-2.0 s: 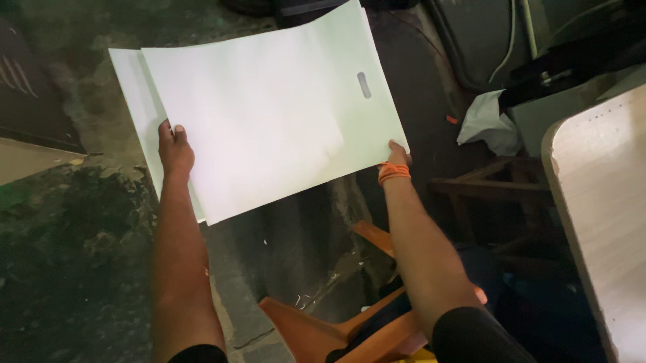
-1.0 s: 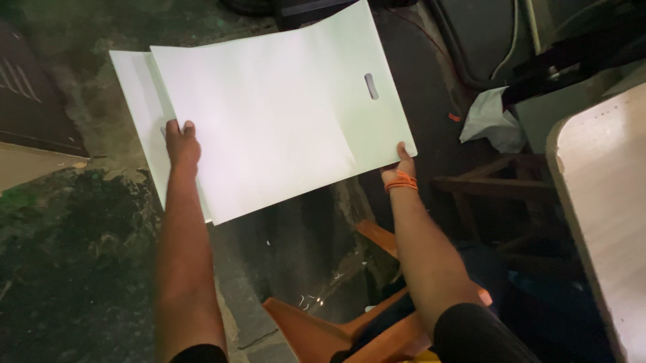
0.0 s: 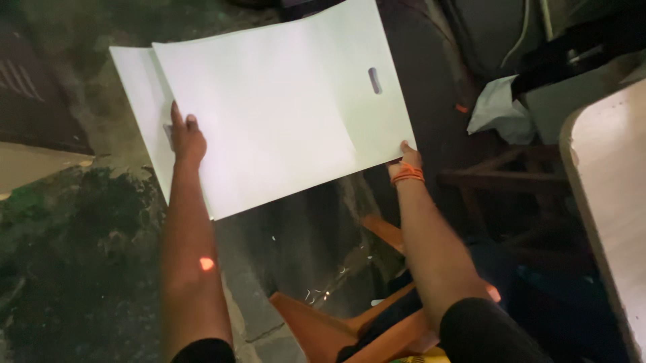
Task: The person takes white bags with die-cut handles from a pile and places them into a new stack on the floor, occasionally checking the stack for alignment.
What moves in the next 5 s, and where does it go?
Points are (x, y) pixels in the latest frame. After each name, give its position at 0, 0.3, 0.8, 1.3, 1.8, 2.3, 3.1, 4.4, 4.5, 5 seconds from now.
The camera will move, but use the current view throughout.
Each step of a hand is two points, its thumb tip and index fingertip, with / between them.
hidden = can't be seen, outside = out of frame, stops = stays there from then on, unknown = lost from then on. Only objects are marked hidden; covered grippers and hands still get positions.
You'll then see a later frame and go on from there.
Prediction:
bundle of white die-cut handle bags: (286, 113) (288, 106) (313, 93) (316, 68) stops
bundle of white die-cut handle bags: hidden hidden hidden hidden hidden outside outside (600, 287) (605, 284) outside
left hand: (190, 116)/(174, 101) (189, 115)/(171, 102) (188, 122)/(189, 110) (247, 180)/(213, 132) (244, 158)/(207, 134) (441, 148)/(439, 128) outside (447, 165)/(433, 145) (451, 163)/(434, 162) outside
right hand: (404, 139)/(403, 138) (408, 136)/(416, 134) (461, 184)/(469, 161) (509, 289)/(516, 280) (521, 310)/(530, 295) outside outside outside outside outside

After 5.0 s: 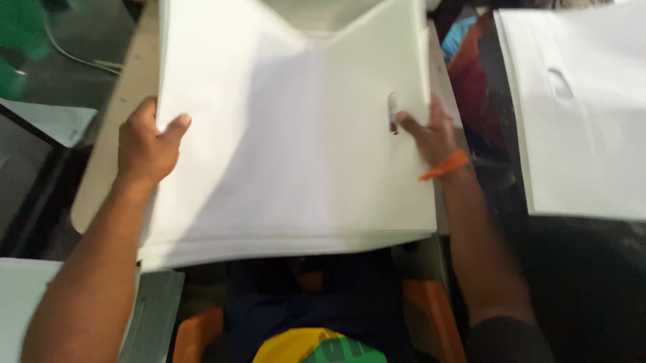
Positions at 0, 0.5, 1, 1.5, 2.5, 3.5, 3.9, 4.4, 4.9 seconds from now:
bundle of white die-cut handle bags: (298, 141) (282, 41) (271, 70) (271, 24) (282, 119) (279, 82) (277, 82) (275, 92) (279, 92)
left hand: (185, 120)/(169, 113) (117, 95)/(65, 65) (92, 128)/(36, 76) (112, 87)/(101, 66) (154, 129)/(149, 118) (120, 125)/(79, 91) (106, 121)/(88, 106) (92, 142)/(37, 108) (107, 165)/(56, 114)
right hand: (400, 114)/(409, 97) (471, 67)/(512, 35) (470, 90)/(516, 29) (481, 77)/(492, 55) (405, 124)/(409, 111) (467, 100)/(490, 69) (475, 94)/(501, 69) (478, 99)/(488, 93) (446, 151)/(452, 143)

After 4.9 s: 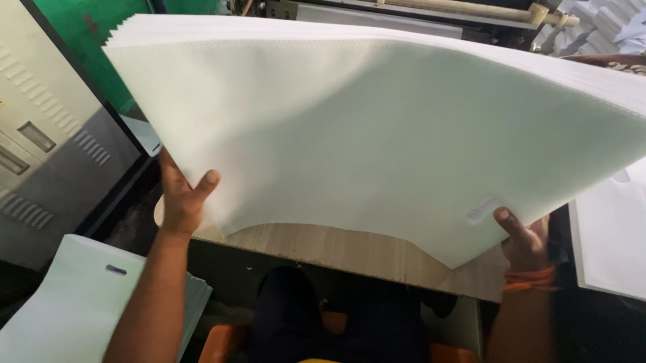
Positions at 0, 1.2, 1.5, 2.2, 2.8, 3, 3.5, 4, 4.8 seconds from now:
bundle of white die-cut handle bags: (353, 141) (274, 234) (239, 230) (173, 248) (208, 187) (193, 231) (325, 250) (357, 147) (369, 139)
left hand: (216, 174)/(191, 132) (204, 302)/(181, 287) (238, 338)/(238, 332) (55, 327)/(68, 271) (49, 233)/(75, 192) (125, 203)/(144, 184) (218, 219)/(225, 217) (214, 130)/(204, 122) (222, 167)/(209, 146)
right hand: (494, 218)/(502, 211) (356, 284)/(358, 272) (280, 302)/(274, 294) (295, 226)/(264, 240) (239, 221)/(227, 220) (339, 202)/(319, 196) (438, 281)/(439, 264) (458, 199)/(481, 182) (498, 221)/(541, 201)

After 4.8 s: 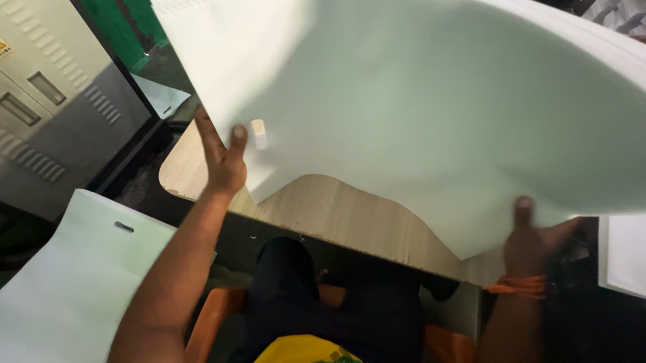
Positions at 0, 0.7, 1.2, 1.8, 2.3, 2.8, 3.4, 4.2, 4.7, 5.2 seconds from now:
bundle of white die-cut handle bags: (394, 106) (314, 180) (284, 204) (10, 323) (65, 313) (61, 322) (100, 293) (76, 299) (52, 310) (52, 310)
left hand: (240, 126)/(227, 104) (170, 178)/(167, 172) (123, 231)/(128, 232) outside outside outside outside outside outside (20, 338)/outside
right hand: (522, 203)/(571, 186) (425, 223)/(433, 226) (388, 243)/(393, 219) (142, 235)/(134, 214) (189, 242)/(198, 240) (198, 245)/(201, 239) (212, 243)/(219, 234) (325, 248)/(328, 234) (332, 254)/(337, 240) (421, 169)/(449, 152)

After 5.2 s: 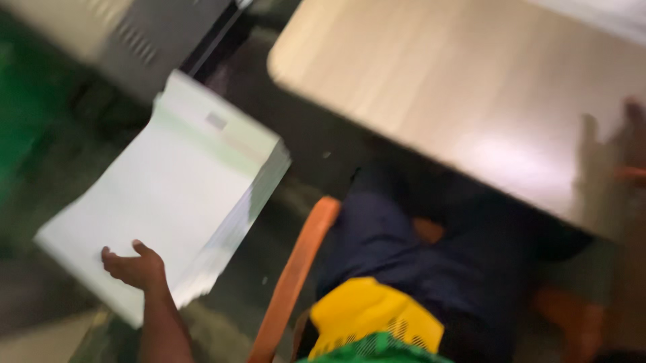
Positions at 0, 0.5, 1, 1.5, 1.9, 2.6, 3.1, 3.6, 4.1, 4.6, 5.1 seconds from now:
bundle of white die-cut handle bags: hidden outside outside outside outside outside (462, 146) (507, 102) outside outside outside
left hand: (130, 245)/(103, 252) (419, 16)/outside outside outside outside (403, 14)/outside (286, 159)/(265, 146) (402, 28)/(395, 12) outside outside outside
right hand: (575, 110)/(631, 87) outside outside outside outside (638, 79)/outside (619, 282)/(617, 280) outside outside outside outside

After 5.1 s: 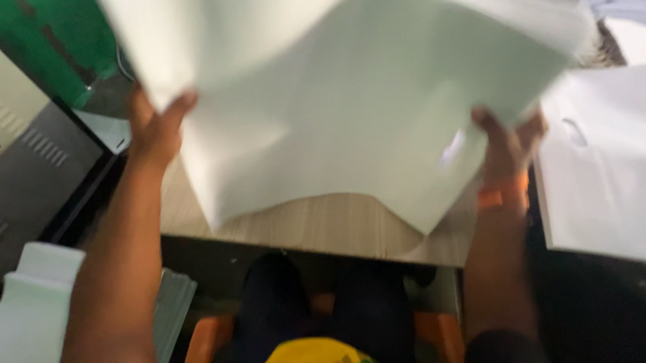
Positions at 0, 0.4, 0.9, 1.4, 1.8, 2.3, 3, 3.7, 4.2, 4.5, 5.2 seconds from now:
bundle of white die-cut handle bags: (328, 101) (324, 172) (317, 224) (320, 95) (322, 90) (325, 113) (330, 216) (332, 232) (330, 197) (331, 211) (308, 172)
left hand: (192, 94)/(185, 71) (182, 186)/(169, 164) (226, 190)/(227, 190) (202, 134)/(181, 114) (194, 133)/(186, 118) (216, 169)/(209, 151) (256, 206)/(237, 199) (262, 216)/(264, 213) (251, 203)/(253, 203) (238, 212)/(265, 203) (175, 198)/(190, 178)
right hand: (477, 110)/(499, 87) (467, 185)/(468, 173) (417, 197)/(415, 192) (463, 128)/(508, 96) (459, 134)/(480, 121) (426, 175)/(470, 147) (373, 239)/(398, 200) (363, 271)/(375, 225) (341, 291)/(338, 244) (313, 239)/(294, 217) (447, 147)/(441, 138)

